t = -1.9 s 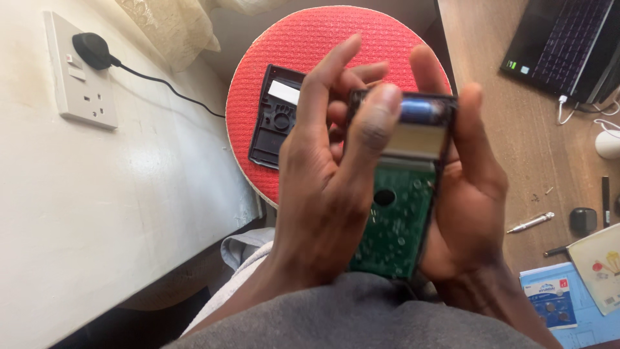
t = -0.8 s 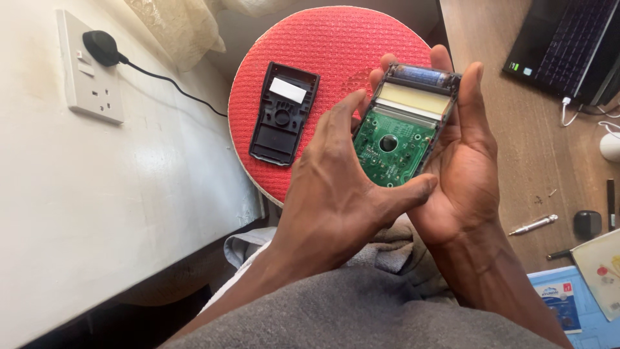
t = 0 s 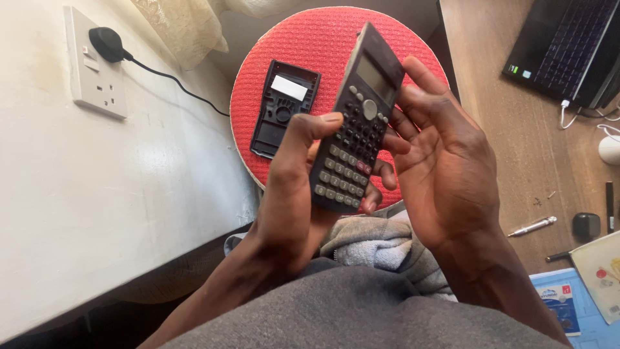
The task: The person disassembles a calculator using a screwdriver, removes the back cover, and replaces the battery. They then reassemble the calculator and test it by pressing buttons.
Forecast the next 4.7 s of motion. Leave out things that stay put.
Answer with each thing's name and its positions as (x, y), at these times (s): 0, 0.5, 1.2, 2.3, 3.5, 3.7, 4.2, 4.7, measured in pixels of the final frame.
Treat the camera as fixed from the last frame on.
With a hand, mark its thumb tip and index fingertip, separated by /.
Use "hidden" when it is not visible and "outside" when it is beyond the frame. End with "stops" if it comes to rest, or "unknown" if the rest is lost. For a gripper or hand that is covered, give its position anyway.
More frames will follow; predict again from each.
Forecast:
black scientific calculator body with exposed green circuit board: (358, 121) (351, 122) (358, 118) (360, 117) (351, 124) (352, 120) (377, 101) (368, 107)
left hand: (328, 116)/(387, 125) (306, 107)/(374, 122) (311, 104)/(386, 119) (315, 100)/(389, 116) (311, 106)/(391, 112) (311, 102)/(385, 114) (391, 135)/(356, 107) (401, 154)/(331, 69)
right hand: (424, 93)/(409, 61) (401, 117)/(411, 56) (410, 116)/(418, 50) (414, 115)/(418, 50) (411, 101)/(385, 84) (415, 95)/(384, 80) (437, 54)/(371, 61) (402, 79)/(379, 66)

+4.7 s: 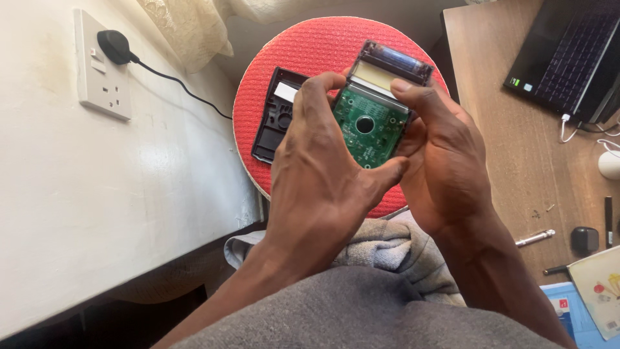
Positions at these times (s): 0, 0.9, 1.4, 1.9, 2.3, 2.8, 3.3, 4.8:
black scientific calculator body with exposed green circuit board: (375, 111) (396, 140) (404, 152) (397, 153) (397, 164) (412, 161) (410, 185) (394, 215)
left hand: (406, 158)/(339, 73) (372, 91)/(340, 79) (369, 73)/(368, 53) (356, 67)/(353, 39) (355, 68)/(366, 62) (351, 64)/(376, 71) (356, 108)/(380, 100) (355, 123)/(366, 113)
right hand: (409, 85)/(387, 72) (417, 94)/(392, 71) (423, 98)/(381, 90) (419, 100)/(387, 67) (403, 103)/(385, 59) (442, 76)/(397, 35) (495, 98)/(424, 66) (458, 119)/(385, 106)

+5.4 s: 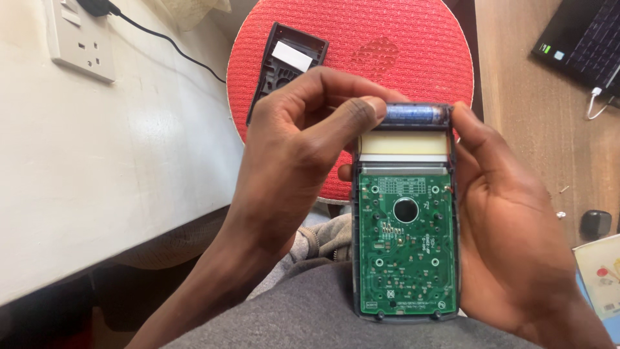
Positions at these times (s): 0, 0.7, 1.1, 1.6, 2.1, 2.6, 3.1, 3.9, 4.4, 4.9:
black scientific calculator body with exposed green circuit board: (405, 209) (397, 211) (392, 207) (395, 207) (394, 202) (397, 204) (397, 172) (351, 123) (365, 121) (365, 121)
silver pen-style precision screwdriver: (551, 223) (551, 223) (551, 223) (551, 223) (551, 223) (551, 223) (551, 223) (551, 223) (551, 223) (565, 214)
left hand: (372, 103)/(386, 107) (365, 109)/(369, 113) (377, 107)/(370, 111) (405, 116)/(382, 111) (414, 112)/(389, 108) (428, 114)/(396, 115) (388, 114)/(368, 123) (326, 111)/(329, 110) (356, 125)/(338, 95) (351, 128)/(329, 97)
right hand: (473, 111)/(393, 118) (458, 115)/(373, 134) (454, 114)/(381, 135) (463, 115)/(388, 131) (461, 110)/(388, 118) (463, 120)/(400, 119) (464, 107)/(406, 108) (522, 144)/(517, 140) (541, 191)/(537, 193) (546, 183)/(544, 187)

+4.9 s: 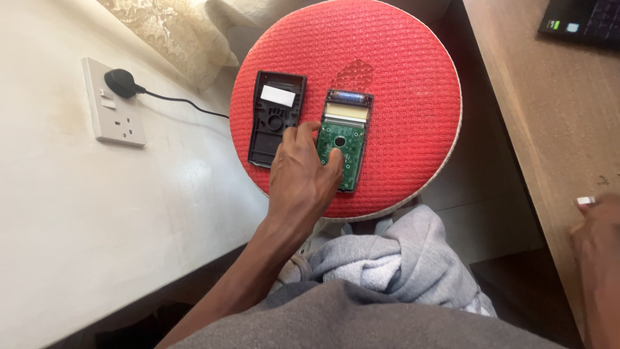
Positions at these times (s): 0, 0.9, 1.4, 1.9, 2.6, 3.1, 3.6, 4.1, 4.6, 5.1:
black scientific calculator body with exposed green circuit board: (344, 142) (343, 135) (343, 148) (336, 140) (341, 143) (339, 142) (336, 142) (323, 183) stops
silver pen-style precision screwdriver: (587, 201) (389, 114) (366, 133) (374, 118) (363, 115) (365, 115) (367, 113) (353, 109) hidden hidden
small silver screwdriver end cap: hidden (469, 80) (434, 89) (468, 81) (455, 82) (470, 88) (473, 89) (493, 77) hidden hidden
left hand: (336, 149)/(314, 124) (365, 133)/(330, 95) (342, 116)/(337, 119) (371, 137)/(327, 95) (381, 150)/(330, 100) (378, 149)/(333, 102) (378, 150)/(330, 102) (388, 132)/(340, 98) (398, 41)/(397, 79) (356, 49)/(396, 65)
right hand: (582, 166)/(581, 171) (423, 91)/(428, 73) (407, 101)/(399, 96) (410, 88)/(422, 77) (403, 88)/(412, 85) (415, 87)/(422, 84) (418, 88)/(426, 86) (444, 66)/(444, 72) (492, 37)/(482, 48) (510, 42)/(497, 46)

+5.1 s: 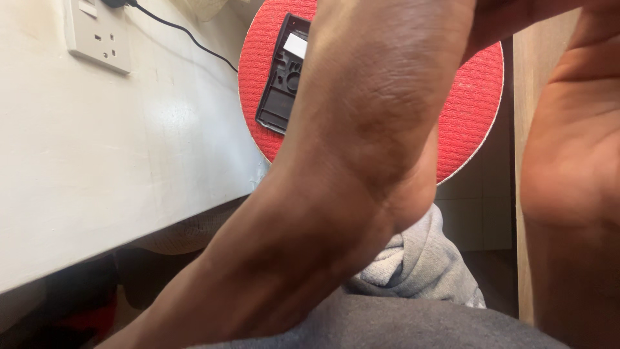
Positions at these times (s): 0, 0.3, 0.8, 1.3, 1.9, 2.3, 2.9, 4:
silver pen-style precision screwdriver: hidden hidden (502, 54) (410, 127) (408, 139) (435, 123) (452, 125) (492, 134)
small silver screwdriver end cap: hidden hidden (577, 24) (410, 57) (394, 82) (415, 64) (427, 58) outside
left hand: outside/(518, 23) outside/(530, 23) (377, 47)/(385, 98) (384, 43)/(436, 60) (409, 57)/(416, 75) (401, 57)/(429, 37) (425, 41)/(457, 31) outside
right hand: (611, 35)/(593, 37) (610, 38)/(592, 33) (507, 45)/(491, 40) (418, 98)/(382, 101) (394, 122)/(383, 132) (414, 106)/(399, 101) (430, 99)/(412, 100) (464, 103)/(442, 108)

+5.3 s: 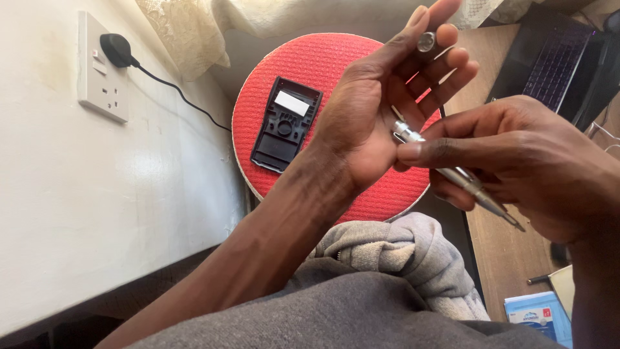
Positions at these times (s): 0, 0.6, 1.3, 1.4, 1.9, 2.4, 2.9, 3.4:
silver pen-style precision screwdriver: (455, 174) (463, 166) (458, 163) (469, 161) (470, 169) (462, 171) (461, 175) (464, 164)
small silver screwdriver end cap: (426, 42) (414, 28) (397, 16) (404, 22) (427, 35) (414, 31) (400, 23) (415, 36)
bunch of small metal screwdriver bits: (397, 116) (394, 109) (389, 98) (390, 103) (400, 110) (396, 111) (392, 105) (391, 111)
left hand: (410, 31)/(441, 17) (398, 19)/(420, 25) (378, 19)/(398, 26) (385, 14)/(408, 20) (405, 27)/(431, 41) (391, 26)/(416, 38) (383, 24)/(404, 30) (392, 28)/(417, 41)
right hand: (416, 146)/(420, 174) (422, 135)/(424, 165) (428, 138)/(426, 157) (433, 127)/(416, 144) (442, 130)/(414, 152) (439, 133)/(420, 164) (440, 141)/(413, 167) (437, 117)/(439, 162)

